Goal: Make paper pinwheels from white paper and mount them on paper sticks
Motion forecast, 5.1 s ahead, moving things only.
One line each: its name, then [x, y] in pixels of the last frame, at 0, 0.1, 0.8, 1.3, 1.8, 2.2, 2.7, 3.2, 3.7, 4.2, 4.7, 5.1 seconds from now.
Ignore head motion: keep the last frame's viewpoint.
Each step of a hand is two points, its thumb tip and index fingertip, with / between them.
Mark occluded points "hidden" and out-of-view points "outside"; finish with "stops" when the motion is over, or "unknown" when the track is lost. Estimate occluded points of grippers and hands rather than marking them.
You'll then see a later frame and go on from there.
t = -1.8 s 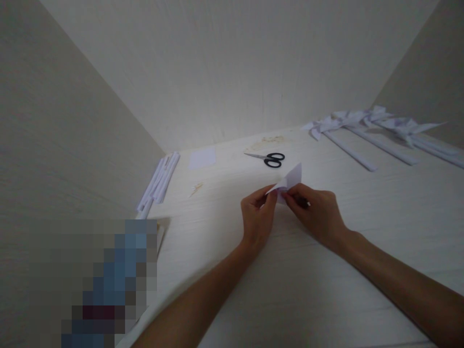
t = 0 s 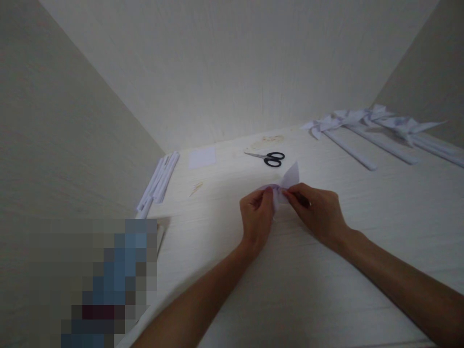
white paper pinwheel: [282, 186] [282, 186] [282, 186] [283, 186] [285, 185] [282, 189] [282, 187] [284, 187] [290, 188] stops
left hand: [272, 188]/[281, 197] [271, 188]/[280, 198] [272, 188]/[281, 196] [273, 189]/[283, 192] [277, 189]/[287, 189] [273, 194]/[286, 190] [274, 195]/[284, 194] [275, 192]/[284, 187] [281, 192]/[282, 184] [283, 193]/[284, 186] stops
right hand: [286, 194]/[288, 200] [286, 194]/[288, 200] [284, 195]/[288, 200] [284, 195]/[287, 201] [286, 194]/[287, 197] [287, 191]/[286, 194] [286, 192]/[290, 199] [287, 190]/[287, 193] [291, 201]/[287, 197] [288, 204]/[286, 200] [298, 195]/[294, 201] [298, 192]/[295, 200]

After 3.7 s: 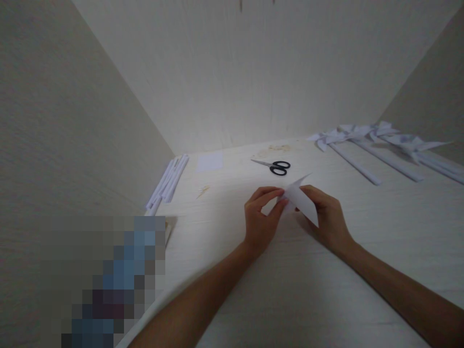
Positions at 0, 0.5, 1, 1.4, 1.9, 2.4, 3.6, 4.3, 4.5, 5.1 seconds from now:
white paper pinwheel: [296, 196] [296, 198] [295, 195] [295, 196] [293, 194] [288, 195] [287, 203] stops
left hand: [287, 199]/[288, 192] [289, 201]/[290, 193] [286, 199]/[289, 194] [286, 199]/[289, 195] [286, 200]/[289, 194] [281, 201]/[290, 201] [283, 206]/[290, 208] stops
right hand: [296, 209]/[292, 205] [293, 211]/[291, 207] [303, 203]/[299, 209] [303, 201]/[300, 208] [301, 200]/[298, 201] [295, 200]/[295, 202] [293, 202]/[292, 205] [297, 202]/[295, 200] stops

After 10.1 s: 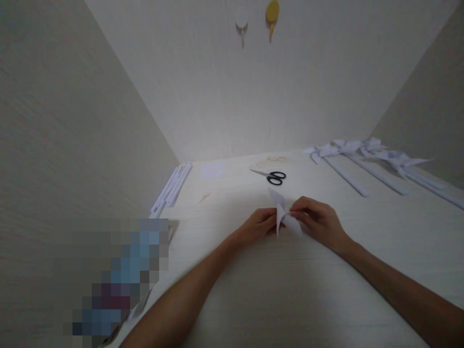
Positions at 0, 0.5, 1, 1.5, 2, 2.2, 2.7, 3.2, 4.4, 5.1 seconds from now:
white paper pinwheel: [283, 214] [285, 220] [287, 220] [279, 207] [281, 213] [283, 214] [284, 216] [282, 212] [265, 200] [261, 200]
left hand: [286, 215]/[282, 229] [286, 221]/[281, 234] [285, 218]/[282, 229] [273, 213]/[275, 223] [274, 215]/[275, 226] [278, 217]/[284, 225] [282, 220]/[285, 223] [276, 217]/[280, 220] [270, 207]/[268, 210] [269, 204]/[263, 205]
right hand: [291, 213]/[292, 216] [292, 217]/[293, 220] [288, 216]/[288, 220] [294, 208]/[293, 209] [287, 213]/[287, 213] [288, 216]/[288, 216] [288, 218]/[288, 219] [289, 212]/[290, 215] [297, 199]/[295, 198] [308, 189]/[307, 191]

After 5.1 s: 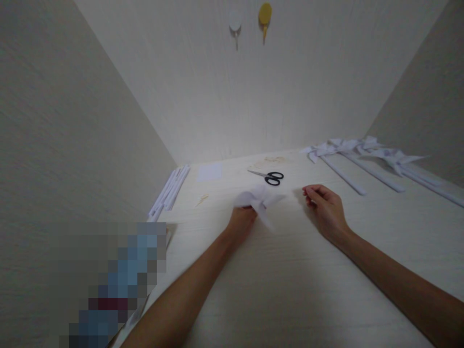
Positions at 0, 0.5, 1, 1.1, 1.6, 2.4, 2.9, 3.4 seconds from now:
white paper pinwheel: [259, 201] [250, 191] [254, 203] [255, 205] [264, 201] [279, 211] [280, 209] [285, 213]
left hand: [267, 205]/[261, 206] [256, 197]/[252, 203] [258, 200]/[258, 207] [255, 199]/[255, 205] [271, 206]/[268, 207] [278, 212]/[276, 220] [278, 213]/[274, 218] [276, 207]/[276, 216]
right hand: [305, 189]/[304, 191] [305, 189]/[305, 191] [303, 190]/[304, 192] [302, 191]/[303, 192] [300, 194]/[301, 194] [289, 214]/[287, 216] [287, 213]/[285, 214] [291, 212]/[290, 217]

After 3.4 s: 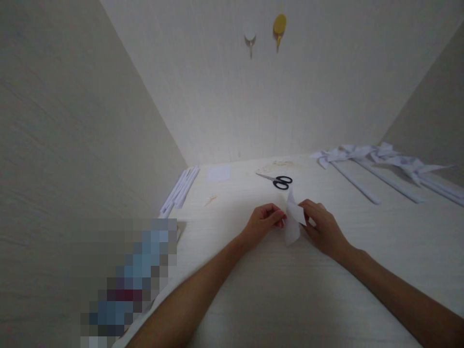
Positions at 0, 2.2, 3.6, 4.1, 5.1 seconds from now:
white paper pinwheel: [293, 217] [276, 193] [299, 196] stops
right hand: [299, 215]/[298, 220] [282, 197]/[284, 199] [300, 200]/[306, 201] stops

